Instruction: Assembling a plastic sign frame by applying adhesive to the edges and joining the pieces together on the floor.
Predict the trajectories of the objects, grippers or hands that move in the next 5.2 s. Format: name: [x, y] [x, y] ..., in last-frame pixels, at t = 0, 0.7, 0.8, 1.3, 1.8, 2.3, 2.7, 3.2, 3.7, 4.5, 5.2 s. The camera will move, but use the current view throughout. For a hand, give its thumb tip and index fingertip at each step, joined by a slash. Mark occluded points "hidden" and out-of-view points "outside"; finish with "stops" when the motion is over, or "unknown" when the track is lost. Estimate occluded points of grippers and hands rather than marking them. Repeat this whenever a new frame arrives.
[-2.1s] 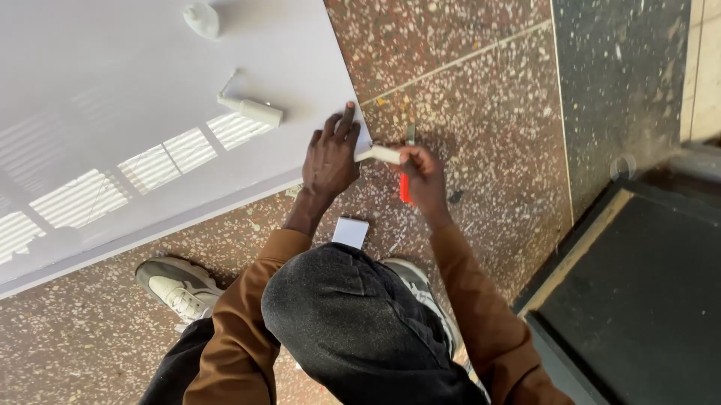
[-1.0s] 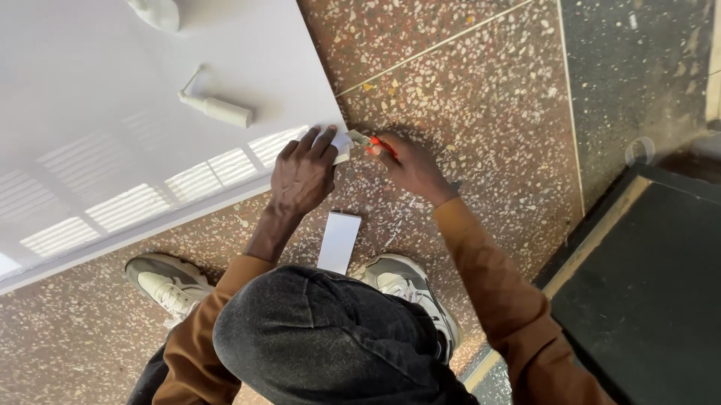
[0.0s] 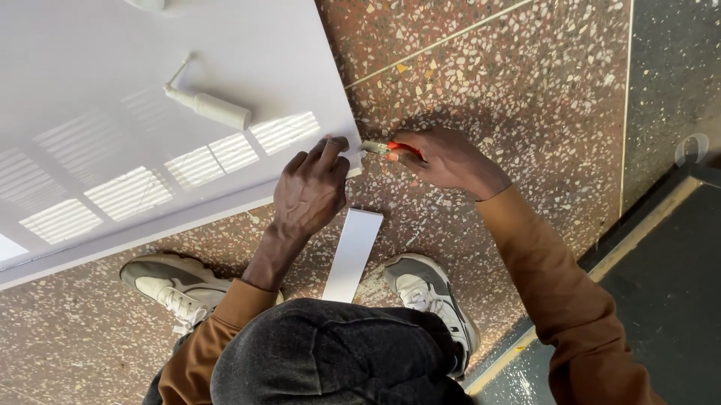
orange utility knife: [399, 149] [396, 153] [392, 152] [387, 158] [383, 179] [381, 170] [383, 169] [377, 176] [371, 177] [368, 175] [371, 184]
right hand: [406, 152]/[402, 154] [397, 159]/[396, 159] [399, 157]/[393, 157] [391, 167]/[387, 164] [371, 175]/[374, 183] [376, 177]/[377, 172] [382, 172]/[375, 166] [372, 173]/[369, 169] [366, 173]/[363, 169] [364, 170]/[362, 166] [366, 193]/[370, 164]

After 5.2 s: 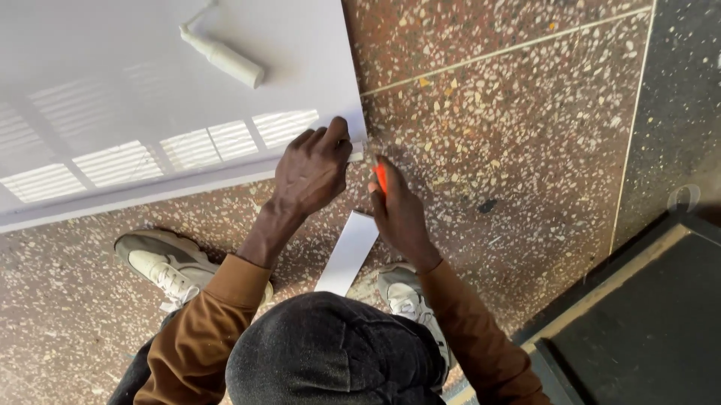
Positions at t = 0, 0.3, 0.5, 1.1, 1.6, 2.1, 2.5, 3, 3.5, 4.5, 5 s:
right hand: [373, 183]/[381, 155] [369, 190]/[372, 159] [371, 186]/[373, 159] [371, 176]/[373, 157] [387, 168]/[374, 174] [372, 163]/[368, 175] [372, 167]/[368, 174] [372, 172]/[368, 177] [374, 167]/[368, 178] [367, 181]/[376, 161] [383, 176]/[390, 152]

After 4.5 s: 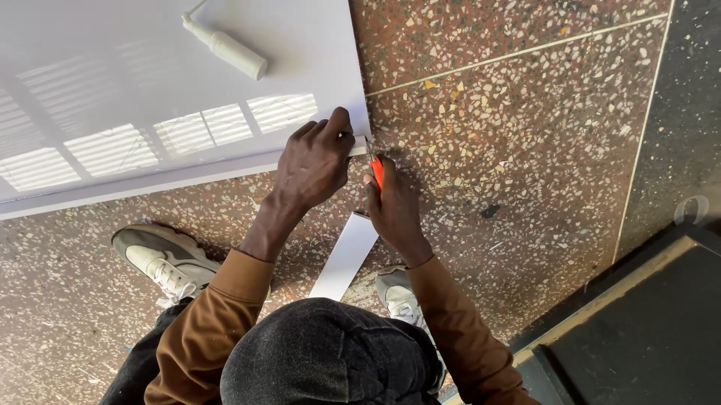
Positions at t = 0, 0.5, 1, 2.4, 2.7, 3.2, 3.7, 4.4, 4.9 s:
orange utility knife: [376, 170] [379, 166] [375, 170] [417, 142] [435, 105] stops
long white plastic strip: [344, 258] [344, 258] [344, 258] [344, 258] [344, 258] [342, 245] [360, 119] outside outside
large white sign panel with raised edges: [178, 96] [178, 96] [178, 96] [178, 96] [178, 96] [178, 96] [178, 96] [178, 96] [75, 41]
left hand: [341, 141]/[337, 154] [343, 139]/[337, 151] [346, 142]/[339, 150] [355, 134]/[363, 131] [346, 136]/[349, 133] [327, 164]/[326, 160] [302, 149]/[302, 108] [286, 104]/[308, 87] [332, 147]/[322, 145]
right hand: [368, 180]/[378, 160] [384, 175]/[392, 152] [370, 178]/[378, 158] [396, 153]/[412, 131] [395, 167]/[386, 147] [370, 212]/[336, 209] [371, 77]/[333, 31] [341, 127]/[346, 80] [332, 86]/[311, 47]

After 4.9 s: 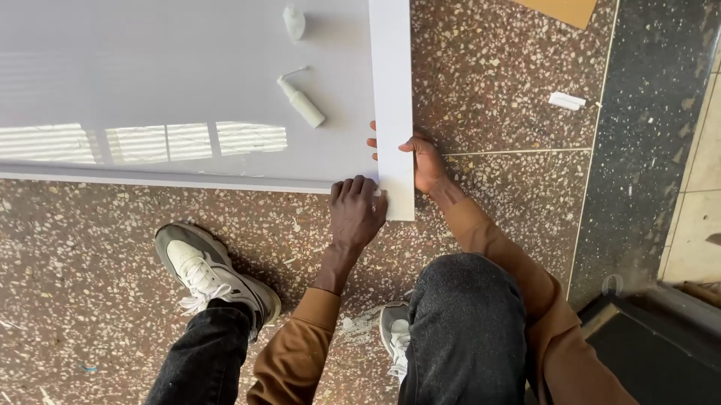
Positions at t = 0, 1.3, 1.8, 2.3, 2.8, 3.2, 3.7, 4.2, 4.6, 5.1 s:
orange utility knife: [446, 177] [446, 177] [446, 177] [430, 167] [411, 107] outside [408, 36] [349, 157] [337, 154] [332, 141]
long white plastic strip: [392, 101] [381, 92] [373, 98] [354, 90] [348, 85] [335, 99] [348, 129] [264, 225] [245, 252] [269, 280]
large white sign panel with raised edges: [189, 92] [181, 100] [180, 116] [165, 123] [165, 123] [160, 100] [215, 80] [161, 179] [154, 229] [154, 229]
left hand: [381, 194]/[374, 192] [322, 169]/[350, 156] [315, 177]/[332, 176] [313, 186]/[297, 161] [308, 176]/[287, 154] [299, 178]/[284, 162] [298, 188]/[279, 178] [309, 234]/[281, 202] [330, 236]/[316, 211] [332, 220]/[325, 220]
right hand: [399, 147]/[385, 122] [373, 167]/[360, 166] [347, 222]/[331, 217] [408, 181]/[431, 154] [398, 129]/[410, 111] [371, 23]/[375, 7] [398, 58]/[409, 39] [351, 185]/[353, 169] [326, 180]/[329, 164] [326, 165]/[332, 154]

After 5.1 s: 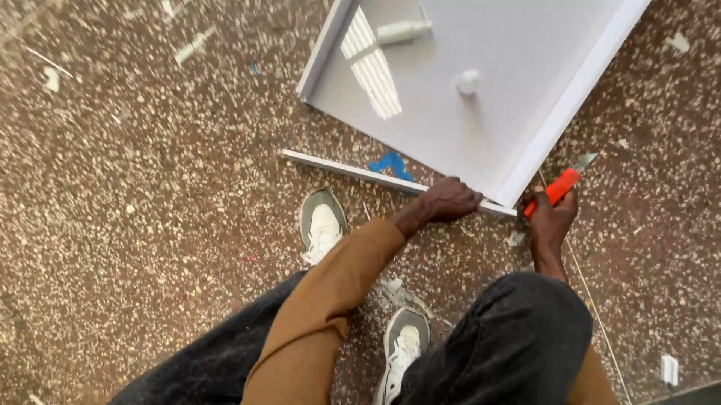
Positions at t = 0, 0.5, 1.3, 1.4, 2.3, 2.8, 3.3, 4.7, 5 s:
orange utility knife: [559, 187] [571, 185] [569, 174] [569, 174] [569, 174] [563, 198] [546, 213] [546, 225] [546, 225]
long white plastic strip: [397, 183] [390, 126] [411, 121] [414, 122] [471, 140] [471, 140] [471, 140] [471, 140] [437, 145]
small glue bottle with straight nozzle: [467, 82] [467, 82] [515, 130] [519, 150] [507, 159] hidden hidden [507, 213] [515, 216]
left hand: [471, 213]/[464, 205] [465, 179]/[470, 174] [479, 185]/[485, 180] [480, 186]/[486, 183] [544, 161]/[547, 167] [540, 172]/[535, 174] [540, 172]/[539, 173] [546, 193]/[557, 197] [501, 203]/[515, 182]
right hand: [538, 192]/[550, 193] [557, 196]/[594, 181] [504, 127]/[512, 116] [511, 150]/[517, 140] [543, 199]/[549, 183] [568, 208]/[558, 198] [550, 221]/[567, 207] [514, 213]/[534, 199] [520, 217]/[531, 214]

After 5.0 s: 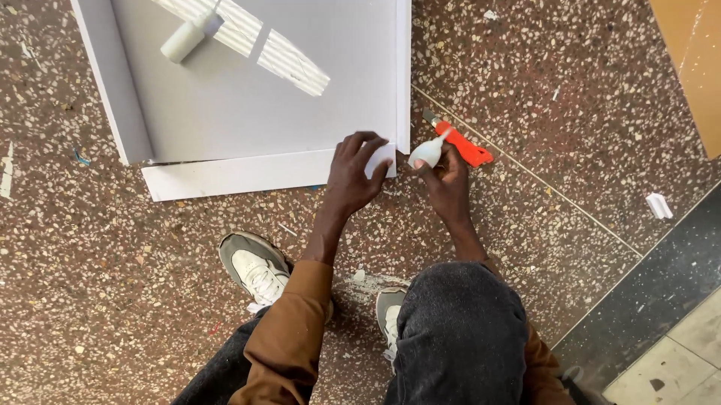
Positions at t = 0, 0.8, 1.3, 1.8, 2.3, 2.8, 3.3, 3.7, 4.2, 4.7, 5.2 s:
long white plastic strip: [270, 172] [255, 209] [243, 166] [264, 155] [249, 167] [246, 167] [252, 154] [257, 154] [257, 146] [250, 139] [240, 135]
small glue bottle with straight nozzle: [427, 153] [309, 153] [424, 160] [403, 169] [409, 168] [422, 168] [414, 169] [411, 171] [426, 153] [438, 95] [393, 99]
left hand: [391, 165]/[390, 140] [368, 216]/[369, 195] [371, 177]/[374, 161] [373, 161]/[380, 143] [372, 157]/[378, 150] [379, 162]/[380, 156] [374, 157]/[375, 152] [374, 156]/[374, 154] [374, 152]/[372, 150] [366, 148]/[366, 148] [360, 141]/[375, 137]
right hand: [418, 166]/[428, 154] [313, 164]/[307, 149] [410, 166]/[414, 156] [391, 174]/[398, 164] [394, 169]/[405, 161] [406, 174]/[418, 164] [402, 175]/[410, 164] [399, 173]/[403, 164] [414, 155]/[428, 126] [423, 102]/[432, 90] [378, 110]/[388, 95]

